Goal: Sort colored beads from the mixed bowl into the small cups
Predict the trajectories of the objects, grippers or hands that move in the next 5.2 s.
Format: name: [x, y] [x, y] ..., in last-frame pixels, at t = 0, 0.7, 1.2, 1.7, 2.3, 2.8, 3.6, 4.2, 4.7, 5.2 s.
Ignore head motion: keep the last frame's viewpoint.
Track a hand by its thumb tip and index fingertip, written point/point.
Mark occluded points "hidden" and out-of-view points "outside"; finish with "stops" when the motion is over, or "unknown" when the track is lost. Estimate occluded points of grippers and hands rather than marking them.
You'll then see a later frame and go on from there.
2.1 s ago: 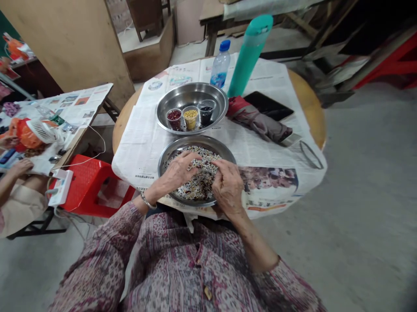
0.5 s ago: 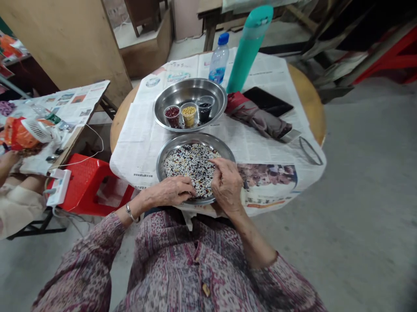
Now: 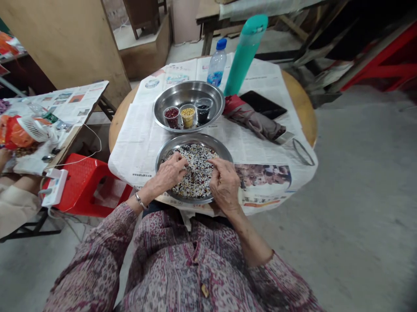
pinch of red beads: hidden hidden hidden hidden hidden hidden hidden [185, 152] [172, 114] [173, 113]
left hand: [187, 171]/[189, 166] [174, 171]/[181, 172] [189, 168]/[201, 169] [191, 192]/[194, 195] [183, 173]/[187, 170] [186, 161]/[190, 164] [177, 177]/[182, 176] [182, 178]/[183, 181] stops
right hand: [216, 169]/[206, 160] [217, 169]/[207, 160] [216, 169]/[205, 162] [216, 169]/[205, 163] [205, 171]/[199, 166] [207, 170]/[201, 165] [192, 167]/[185, 165] [185, 151]/[184, 154] [174, 114]/[172, 114] [173, 112]/[173, 113]

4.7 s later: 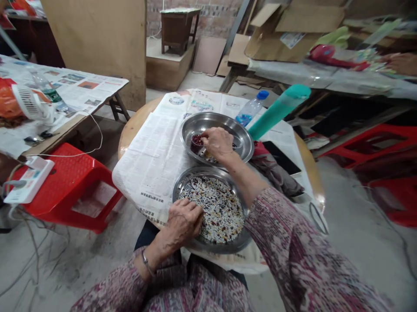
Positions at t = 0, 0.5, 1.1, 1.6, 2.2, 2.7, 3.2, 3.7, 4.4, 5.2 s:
left hand: [202, 214]/[200, 217] [204, 214]/[202, 217] [203, 212]/[203, 212] [199, 212]/[201, 213] [199, 211]/[201, 213] [199, 211]/[201, 212] [197, 211]/[201, 211] [198, 211]/[201, 212] [200, 222]/[204, 196] [208, 191]/[210, 179]
right hand: [203, 138]/[200, 137] [202, 136]/[199, 136] [214, 178]/[209, 177] [216, 196]/[210, 195] [220, 214]/[211, 213] [206, 207]/[200, 196] [220, 200]/[210, 197] [206, 203]/[195, 201] [225, 209]/[223, 197] [224, 191]/[219, 185]

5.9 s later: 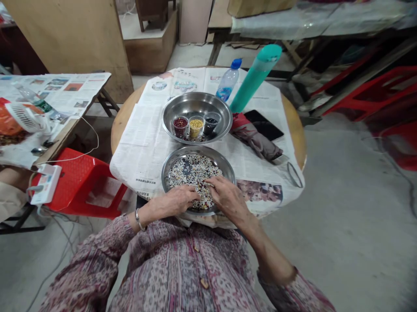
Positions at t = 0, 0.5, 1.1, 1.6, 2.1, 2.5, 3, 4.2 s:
left hand: [193, 203]/[199, 203] [189, 176]/[190, 174] [199, 173]/[204, 172] [192, 170]/[191, 167] [205, 183]/[206, 183] [190, 196]/[191, 180] [198, 168]/[207, 168] [206, 184]/[209, 185]
right hand: [212, 187]/[203, 182] [209, 192]/[207, 191] [211, 191]/[206, 186] [208, 186]/[204, 184] [216, 186]/[209, 175] [214, 185]/[207, 176] [219, 186]/[212, 172] [219, 183]/[215, 172]

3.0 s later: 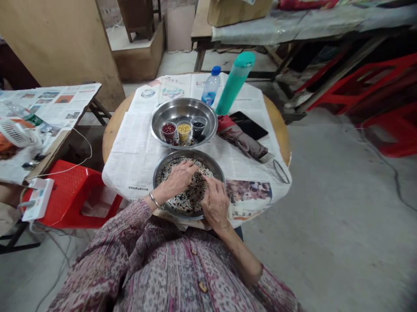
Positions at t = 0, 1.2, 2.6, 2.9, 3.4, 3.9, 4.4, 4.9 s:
pinch of red beads: hidden hidden hidden hidden hidden [179, 171] [174, 141] [172, 128]
left hand: [189, 172]/[197, 171] [198, 187]/[201, 188] [188, 184]/[188, 187] [171, 168]/[176, 168] [176, 169]/[179, 172] [178, 171]/[179, 172] [172, 143]/[176, 143] [167, 128]/[172, 128]
right hand: [209, 188]/[202, 175] [209, 186]/[204, 175] [201, 189]/[196, 187] stops

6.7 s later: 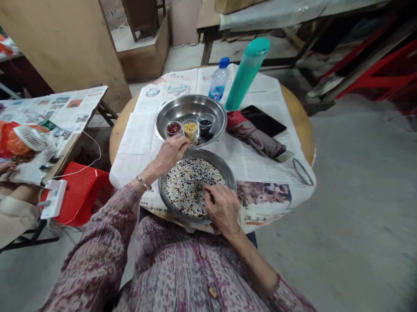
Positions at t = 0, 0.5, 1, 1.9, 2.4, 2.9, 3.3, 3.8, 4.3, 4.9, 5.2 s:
left hand: [188, 144]/[190, 146] [189, 184]/[194, 182] [191, 183]/[194, 184] [184, 177]/[188, 177] [185, 183]/[186, 187] [186, 184]/[186, 188] [183, 183]/[186, 186] [188, 185]/[191, 186] [185, 184]/[187, 187] [183, 181]/[185, 183] [186, 185]/[190, 186]

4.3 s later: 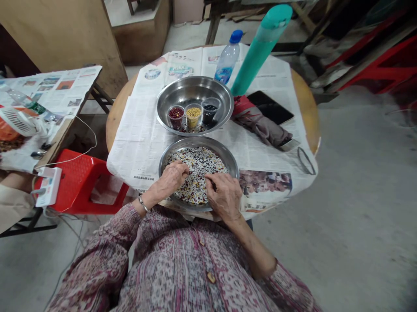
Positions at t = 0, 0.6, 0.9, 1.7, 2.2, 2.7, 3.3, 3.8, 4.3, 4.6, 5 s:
small handful of red beads: hidden hidden hidden hidden hidden hidden hidden [187, 170] [188, 170] [181, 153] [177, 108]
left hand: [186, 172]/[188, 176] [184, 169]/[186, 171] [187, 173]/[191, 174] [191, 172]/[193, 174] [188, 171]/[192, 170] [188, 172]/[192, 175] [191, 171]/[193, 175] [193, 164]/[192, 169] [193, 162]/[195, 166] [179, 142]/[184, 148] [174, 89]/[181, 101]

